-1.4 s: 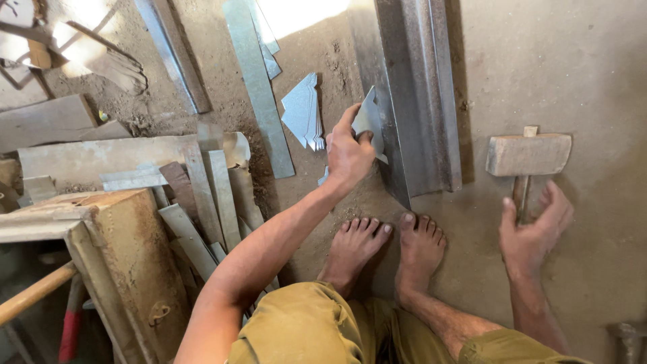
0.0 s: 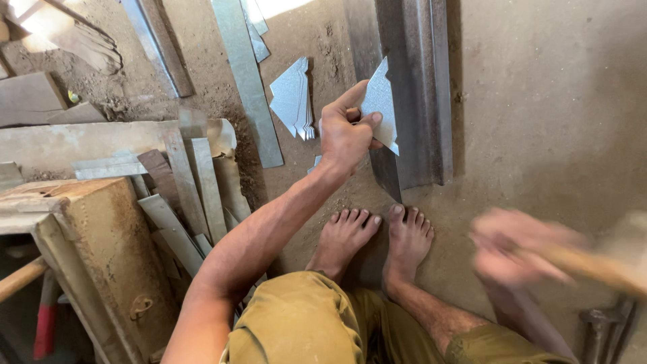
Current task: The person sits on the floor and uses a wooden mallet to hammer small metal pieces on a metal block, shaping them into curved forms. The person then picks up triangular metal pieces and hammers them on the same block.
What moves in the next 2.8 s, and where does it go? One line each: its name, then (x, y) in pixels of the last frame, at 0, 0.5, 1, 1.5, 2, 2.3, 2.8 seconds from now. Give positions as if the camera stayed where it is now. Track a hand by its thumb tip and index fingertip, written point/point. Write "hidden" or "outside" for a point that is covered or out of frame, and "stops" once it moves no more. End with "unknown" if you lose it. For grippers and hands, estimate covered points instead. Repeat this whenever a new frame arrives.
wooden mallet: (617, 271) (470, 99) (626, 274) (628, 267) (446, 119) (608, 229) (494, 88)
right hand: (507, 232)/(501, 231) (468, 176)/(445, 184) (582, 243)/(541, 217) (595, 255)/(555, 219) (518, 206)/(496, 199) (509, 223)/(495, 209) (475, 171)/(472, 186)

